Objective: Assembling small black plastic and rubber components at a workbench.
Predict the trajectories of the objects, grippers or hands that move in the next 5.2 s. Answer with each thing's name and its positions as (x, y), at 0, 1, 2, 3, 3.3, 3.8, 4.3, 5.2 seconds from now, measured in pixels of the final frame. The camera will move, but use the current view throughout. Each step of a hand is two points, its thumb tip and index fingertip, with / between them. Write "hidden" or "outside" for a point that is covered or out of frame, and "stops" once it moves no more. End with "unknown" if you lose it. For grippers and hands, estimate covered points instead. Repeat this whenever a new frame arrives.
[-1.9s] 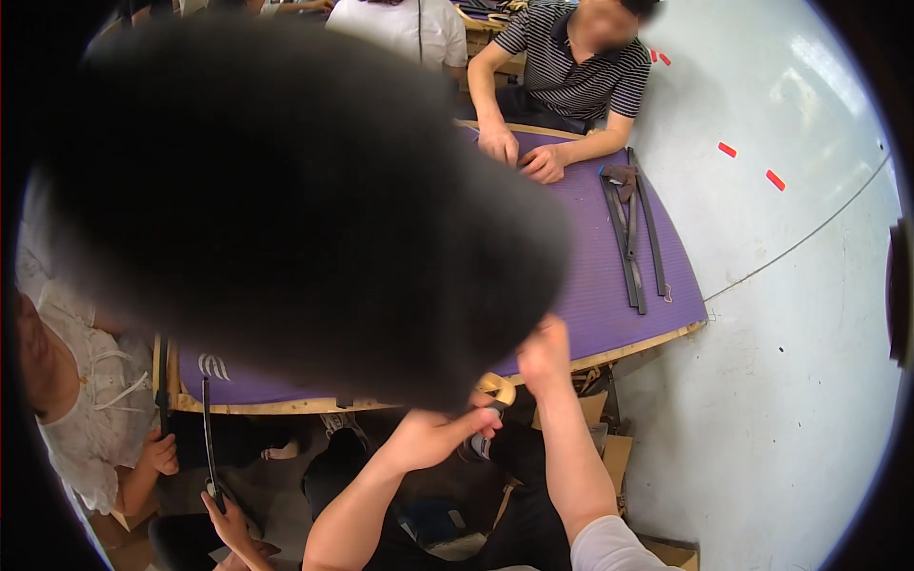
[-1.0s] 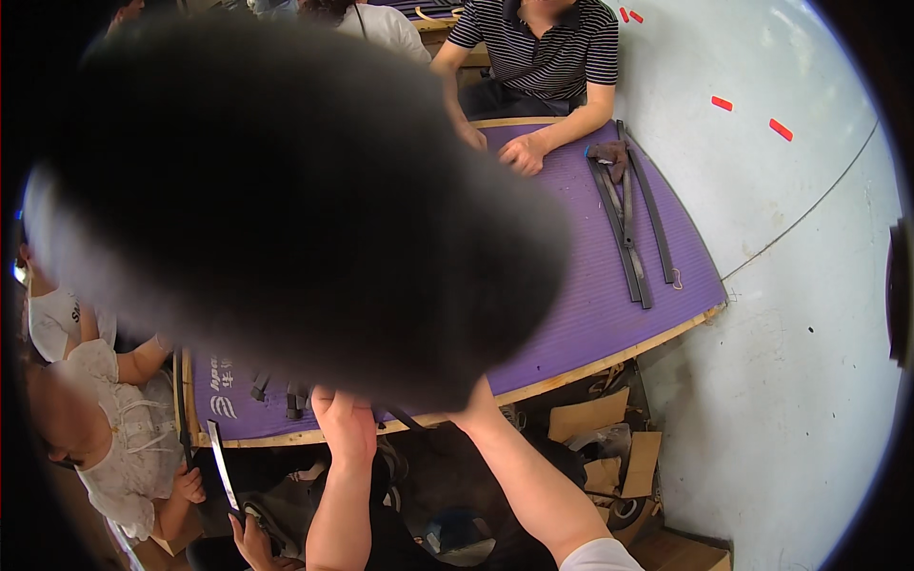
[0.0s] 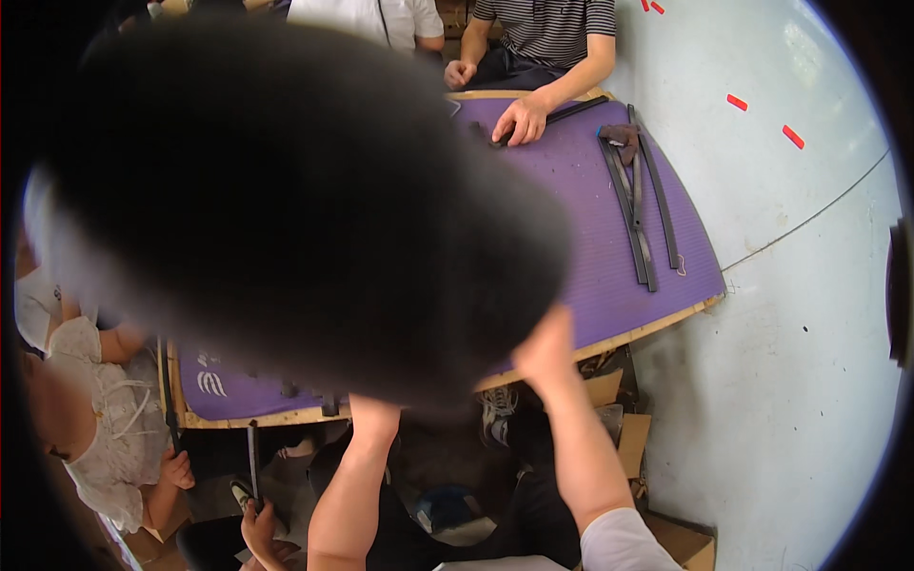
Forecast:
black adhesive strip with yellow backing: hidden hidden hidden (590, 383) (589, 378) (602, 369) (588, 411) (511, 498)
left hand: (395, 346)/(406, 345) (440, 362)/(441, 362) (466, 381)/(466, 372) (512, 336)/(522, 324) (506, 336)/(512, 325) (521, 326)/(534, 314) unknown
right hand: (492, 310)/(497, 294) (516, 333)/(513, 314) (487, 370)/(481, 358) (644, 307)/(632, 317) (641, 306)/(628, 316) (655, 296)/(646, 301) (654, 312)/(640, 320) (530, 431)/(510, 439)

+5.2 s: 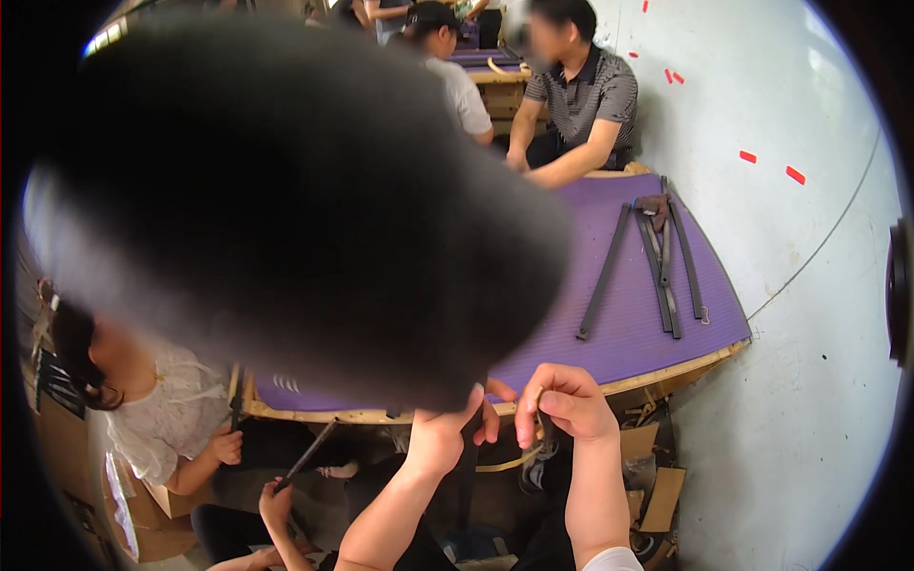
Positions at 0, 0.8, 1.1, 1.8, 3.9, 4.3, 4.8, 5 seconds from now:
black adhesive strip with yellow backing: (531, 454) (460, 403) (465, 390) (482, 364) hidden hidden hidden hidden
black rectangular tube: (470, 450) (465, 388) (464, 371) (478, 351) hidden hidden hidden hidden
left hand: (471, 391)/(477, 353) (459, 388)/(460, 359) (463, 378)/(462, 349) (475, 353)/(482, 334) (257, 451)/(260, 435) (276, 437)/(281, 419) (351, 370)/(359, 356) (368, 357)/(376, 343)
right hand: (548, 396)/(534, 405) (460, 400)/(465, 393) (461, 386)/(466, 378) (479, 360)/(483, 355) unknown

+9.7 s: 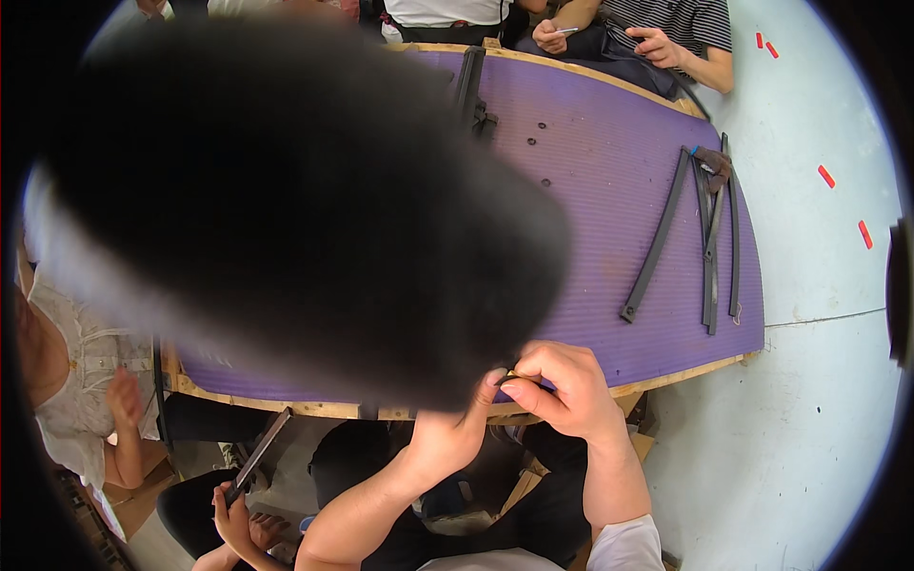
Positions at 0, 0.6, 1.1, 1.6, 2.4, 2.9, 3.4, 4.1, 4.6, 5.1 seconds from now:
black adhesive strip with yellow backing: (514, 377) hidden hidden (526, 428) (527, 422) (522, 408) (515, 433) (511, 437) (511, 444) (521, 442)
black rectangular tube: (501, 380) (507, 369) (510, 364) (520, 384) (525, 383) (525, 383) (519, 366) (518, 352) (526, 360) (522, 360)
left hand: (492, 372)/(498, 347) (505, 376)/(506, 353) (505, 371)/(514, 346) (511, 393)/(523, 363) (510, 402)/(524, 353) (510, 386)/(537, 360) (505, 367)/(530, 362) (501, 358)/(523, 332) (514, 377)/(524, 332) (515, 378)/(520, 328)
right hand: (506, 387)/(519, 379) (511, 385)/(524, 377) (513, 378)/(527, 373) (514, 398)/(525, 383) (518, 399)/(539, 380) (512, 408)/(537, 378) (504, 391)/(518, 374) (511, 366)/(529, 355) (522, 375)/(540, 360) (519, 380)/(537, 363)

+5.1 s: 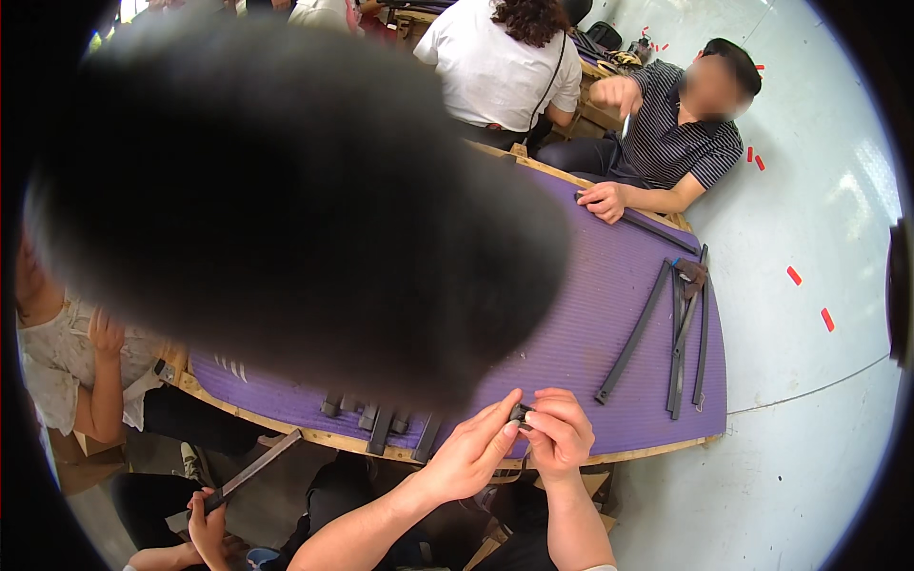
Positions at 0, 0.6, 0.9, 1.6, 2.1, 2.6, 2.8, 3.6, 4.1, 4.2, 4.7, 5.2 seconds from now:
black adhesive strip with yellow backing: (514, 475) hidden hidden hidden (548, 437) (520, 441) (521, 443) (549, 447) (550, 440) stops
black rectangular tube: (518, 414) (517, 414) (518, 413) (513, 410) (515, 414) (513, 422) (516, 427) (517, 431) (516, 427) (517, 426) (517, 424) (519, 438)
left hand: (512, 426)/(519, 391) (512, 426)/(516, 393) (512, 425)/(516, 392) (507, 421)/(511, 388) (508, 428)/(511, 392) (498, 444)/(510, 400) (497, 448)/(511, 402) (502, 449)/(512, 405) (504, 446)/(511, 403) (504, 444)/(512, 402) (500, 441)/(514, 401) (503, 457)/(519, 409)
right hand: (517, 427)/(533, 414) (514, 430)/(531, 416) (514, 428)/(531, 416) (600, 417)/(575, 416) (548, 436)/(539, 434) (512, 446)/(528, 443) (510, 447)/(530, 442) (512, 442)/(532, 440) (514, 435)/(533, 435) (514, 434)/(532, 434) (513, 435)/(531, 434) (510, 452)/(528, 442)

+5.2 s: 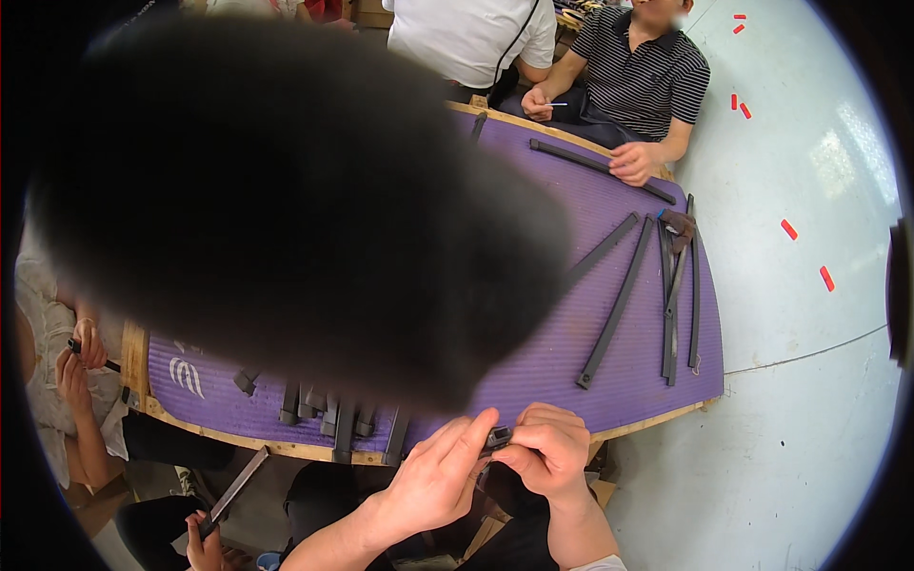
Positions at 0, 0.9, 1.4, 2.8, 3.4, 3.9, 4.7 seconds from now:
black adhesive strip with yellow backing: (532, 439) (532, 448) (523, 473) (515, 479) (521, 475) stops
black rectangular tube: (496, 438) (477, 444) (458, 488) (488, 456) (502, 479) stops
left hand: (481, 458)/(491, 406) (474, 457)/(479, 396) (493, 508)/(493, 439) (484, 472)/(500, 420) (478, 507)/(509, 438) (481, 506)/(511, 442) (479, 504)/(507, 451)
right hand: (486, 458)/(507, 443) (489, 494)/(526, 463) (488, 490)/(527, 464) (484, 512)/(528, 480) (481, 510)/(525, 484) stops

